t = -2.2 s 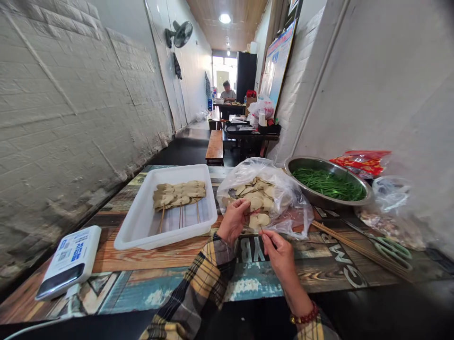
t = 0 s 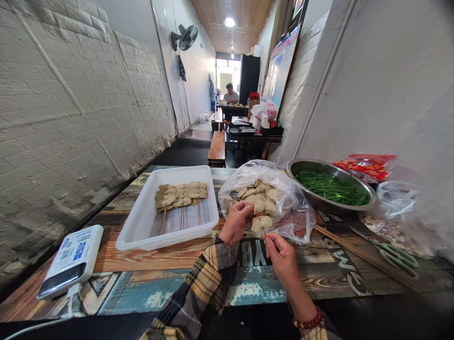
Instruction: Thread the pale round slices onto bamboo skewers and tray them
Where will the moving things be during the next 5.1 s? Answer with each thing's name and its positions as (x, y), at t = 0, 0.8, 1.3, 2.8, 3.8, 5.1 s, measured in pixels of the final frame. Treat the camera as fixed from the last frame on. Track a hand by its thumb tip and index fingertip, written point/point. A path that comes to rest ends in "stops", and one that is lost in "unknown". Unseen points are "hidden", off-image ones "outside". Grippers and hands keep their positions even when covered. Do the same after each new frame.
left hand: (256, 206)/(253, 207) (255, 207)/(251, 211) (255, 205)/(255, 205) (259, 214)/(253, 212) (263, 206)/(266, 205) (263, 208)/(263, 209)

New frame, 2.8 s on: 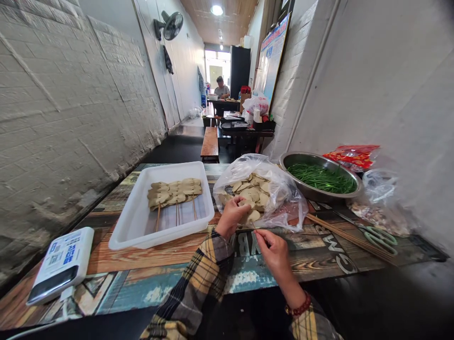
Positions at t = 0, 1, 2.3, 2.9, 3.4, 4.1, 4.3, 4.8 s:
bamboo skewer with pale slices: (253, 219) (260, 214) (256, 216) (268, 213) (267, 213) (260, 217) (260, 217) (265, 218)
pale round slice: (245, 205) (257, 200) (254, 204) (265, 201) (265, 201) (259, 204) stops
left hand: (253, 207)/(248, 205) (257, 199)/(260, 198) (257, 200)/(257, 202) (265, 205)/(264, 200) (270, 209)/(265, 206) (259, 202)/(259, 202) (261, 203)/(260, 204) (265, 206)/(264, 205)
right hand: (257, 234)/(252, 234) (263, 230)/(257, 229) (260, 231)/(254, 229) (269, 226)/(262, 225) (269, 226)/(262, 225) (263, 229)/(256, 230) (263, 230)/(257, 229) (266, 228)/(260, 229)

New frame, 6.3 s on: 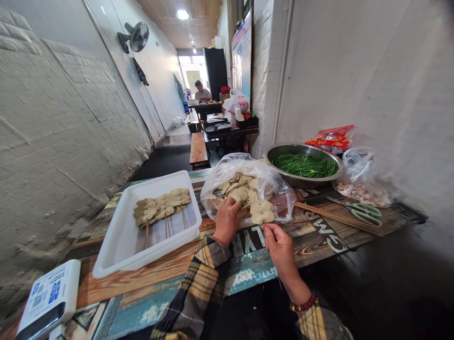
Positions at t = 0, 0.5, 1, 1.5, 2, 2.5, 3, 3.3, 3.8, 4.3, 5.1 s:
bamboo skewer with pale slices: (263, 218) (253, 225) stops
pale round slice: (261, 208) (248, 214) (244, 218) (243, 218) (244, 218) (245, 217) stops
left hand: (240, 209)/(242, 212) (233, 199)/(229, 198) (231, 199)/(230, 196) (231, 200)/(229, 196) (231, 199)/(229, 197) (234, 201)/(232, 198) (238, 203)/(236, 199) (236, 201)/(234, 200) (235, 201)/(233, 201) (236, 203)/(233, 204) (238, 203)/(236, 202)
right hand: (265, 227)/(260, 229) (258, 234)/(253, 235) (254, 237)/(249, 241) (253, 237)/(248, 240) (253, 237)/(249, 239) (253, 236)/(248, 239) (254, 235)/(249, 237) stops

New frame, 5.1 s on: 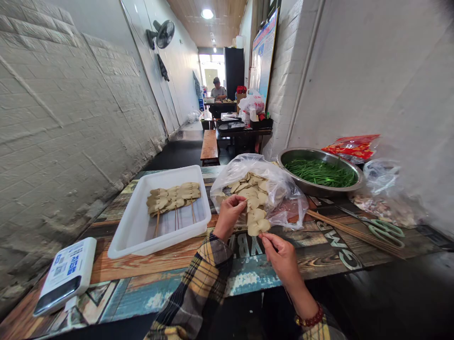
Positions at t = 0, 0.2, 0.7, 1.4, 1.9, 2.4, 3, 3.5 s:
left hand: (248, 202)/(247, 202) (249, 202)/(246, 202) (250, 204)/(248, 205) (255, 207)/(252, 206) (255, 209)/(253, 204) (256, 203)/(259, 205) (253, 202)/(253, 204) (250, 197)/(259, 199)

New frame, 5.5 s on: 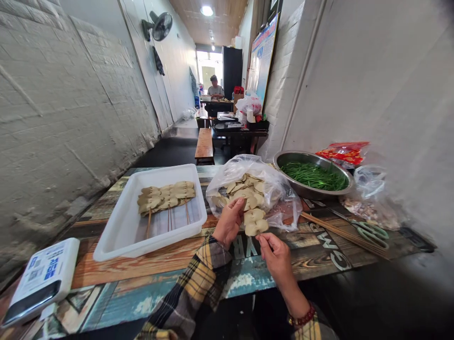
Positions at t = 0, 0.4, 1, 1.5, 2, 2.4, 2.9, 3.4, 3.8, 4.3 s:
bamboo skewer with pale slices: (256, 228) (255, 229) (257, 230) (258, 229) (255, 229) (255, 230) (261, 225) (278, 223) (277, 222) (271, 224)
pale round slice: (254, 217) (253, 219) (255, 219) (255, 218) (253, 218) (253, 220) (260, 215) (279, 213) (277, 212) (270, 213)
pale round slice: (249, 203) (248, 205) (252, 207) (252, 207) (251, 210) (252, 211) (259, 206) (279, 203) (278, 203) (269, 204)
left hand: (246, 199)/(247, 200) (247, 203)/(246, 204) (252, 207)/(250, 207) (239, 196)/(248, 200) (249, 205)/(248, 209) (252, 208)/(248, 213) (250, 204)/(251, 206) (238, 199)/(237, 199) (242, 214)/(240, 213) (245, 202)/(237, 203)
right hand: (260, 237)/(255, 241) (260, 238)/(255, 245) (261, 238)/(257, 243) (262, 238)/(257, 242) (259, 239)/(254, 243) (258, 240)/(254, 245) (264, 234)/(258, 238) (280, 230)/(272, 232) (279, 229)/(271, 233) (274, 232)/(266, 236)

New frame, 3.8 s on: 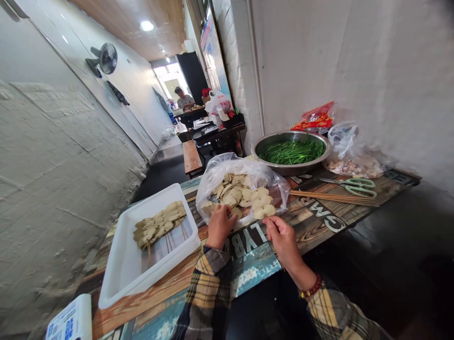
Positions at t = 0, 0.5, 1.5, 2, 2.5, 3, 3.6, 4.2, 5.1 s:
bamboo skewer with pale slices: (265, 212) (260, 217) (256, 233) stops
pale round slice: (262, 203) (256, 206) (249, 225) stops
pale round slice: (260, 195) (252, 198) (242, 218) stops
pale round slice: (235, 212) (228, 205) (227, 206) (226, 205) (227, 205) (229, 205) (231, 207) stops
left hand: (235, 216)/(232, 216) (230, 205)/(225, 208) (227, 206)/(226, 202) (226, 207)/(226, 202) (227, 208)/(227, 203) (230, 208)/(230, 204) (231, 209)/(230, 205) (227, 207)/(231, 205) (227, 208)/(231, 208)
right hand: (267, 219)/(262, 225) (263, 223)/(259, 229) (262, 240)/(260, 245) (261, 240)/(259, 245) (260, 239)/(258, 244) stops

